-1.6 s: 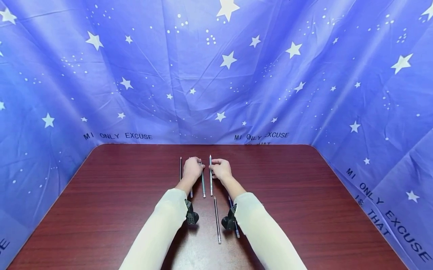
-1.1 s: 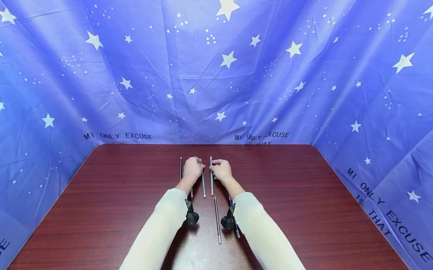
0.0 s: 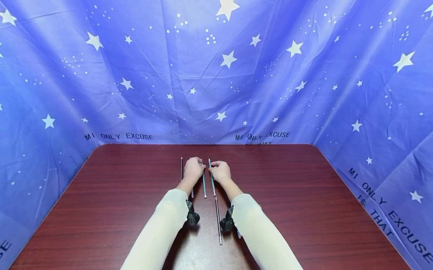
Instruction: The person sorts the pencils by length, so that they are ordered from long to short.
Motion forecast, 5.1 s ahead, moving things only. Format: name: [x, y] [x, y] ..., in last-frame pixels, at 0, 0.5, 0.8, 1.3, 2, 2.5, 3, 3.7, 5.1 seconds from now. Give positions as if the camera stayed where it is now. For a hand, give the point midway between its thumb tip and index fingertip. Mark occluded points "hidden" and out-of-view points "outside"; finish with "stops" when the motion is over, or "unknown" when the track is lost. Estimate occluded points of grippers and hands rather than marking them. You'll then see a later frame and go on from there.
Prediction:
left hand: [206, 164] [206, 163] [207, 163] [208, 160] [211, 168] [213, 185] [219, 202] [221, 209] [217, 208]
right hand: [212, 167] [212, 167] [212, 167] [215, 165] [221, 170] [228, 185] [234, 201] [233, 205] [230, 205]

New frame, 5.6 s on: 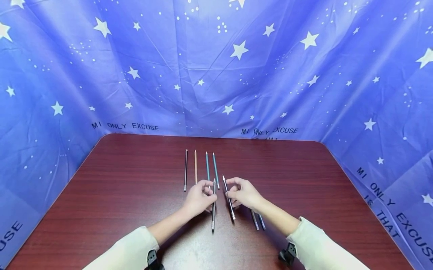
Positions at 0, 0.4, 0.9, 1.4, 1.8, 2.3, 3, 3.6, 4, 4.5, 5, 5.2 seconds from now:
black pencil: [214, 205] [213, 199] [214, 198] [216, 193] [217, 183] [221, 172] [224, 169] [226, 171] stops
dark blue pencil: [229, 198] [227, 196] [228, 196] [229, 192] [232, 188] [235, 185] [237, 184] [237, 184] [238, 183] [241, 181] [249, 174] [251, 171]
left hand: [217, 192] [216, 186] [215, 185] [217, 180] [219, 171] [223, 161] [227, 159] [228, 162] [230, 162] stops
right hand: [229, 190] [228, 188] [228, 188] [230, 185] [233, 180] [236, 178] [238, 176] [238, 175] [239, 175] [242, 173] [250, 167] [253, 164]

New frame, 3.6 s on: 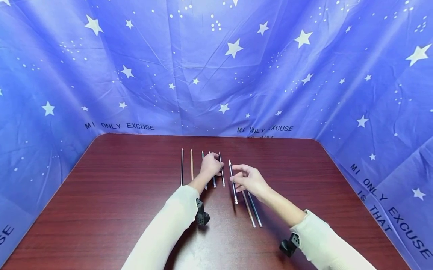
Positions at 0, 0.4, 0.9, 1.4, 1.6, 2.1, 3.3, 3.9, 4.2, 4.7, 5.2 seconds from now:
dark blue pencil: [233, 182] [234, 181] [237, 179] [245, 172] [247, 169] [242, 166] [235, 169] stops
right hand: [234, 174] [235, 173] [238, 172] [246, 165] [248, 162] [244, 160] [237, 164] [234, 165] stops

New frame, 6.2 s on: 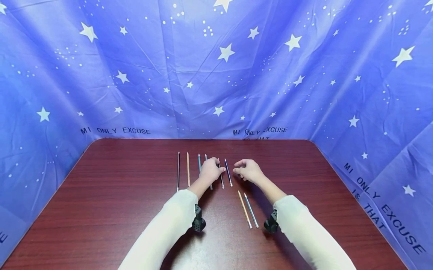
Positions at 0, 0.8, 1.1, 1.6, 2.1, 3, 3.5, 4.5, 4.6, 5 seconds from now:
yellow pencil: [245, 209] [245, 209] [245, 209] [245, 209] [245, 209] [238, 209] [236, 208] [234, 199] stops
teal pencil: [251, 210] [251, 210] [251, 210] [251, 210] [252, 210] [256, 207] [256, 203] [247, 195] stops
left hand: [225, 166] [234, 181] [238, 193] [244, 201] [246, 202] [244, 200] [244, 200] [237, 189] stops
right hand: [237, 169] [247, 185] [249, 193] [249, 198] [248, 199] [250, 201] [252, 198] [245, 185] stops

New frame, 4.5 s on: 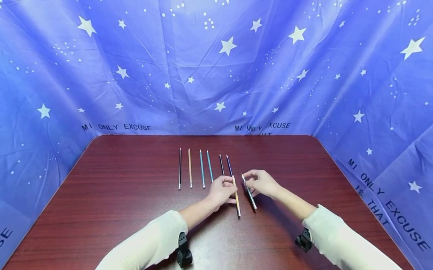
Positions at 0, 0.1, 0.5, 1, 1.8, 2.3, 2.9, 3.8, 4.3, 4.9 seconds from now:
yellow pencil: [236, 196] [236, 195] [237, 192] [236, 187] [239, 168] [239, 167] [240, 167] [242, 169] stops
teal pencil: [249, 192] [249, 192] [249, 191] [252, 187] [256, 186] [256, 186] [258, 185] [259, 181] [261, 178] [262, 175]
left hand: [239, 186] [239, 185] [239, 183] [237, 177] [241, 159] [241, 158] [244, 158] [245, 161] [248, 161] [247, 164]
right hand: [247, 181] [247, 181] [247, 181] [251, 177] [255, 175] [255, 176] [256, 176] [258, 171] [261, 168] [262, 166]

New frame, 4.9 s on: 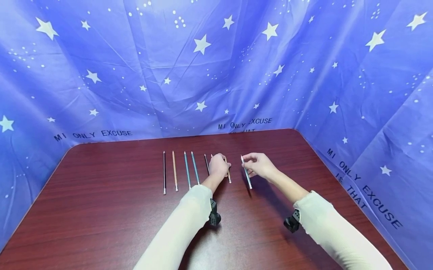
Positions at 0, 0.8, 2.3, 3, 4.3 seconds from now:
teal pencil: [246, 172] [242, 169] [235, 165] stops
right hand: [246, 163] [243, 160] [235, 158] [233, 158] [237, 157]

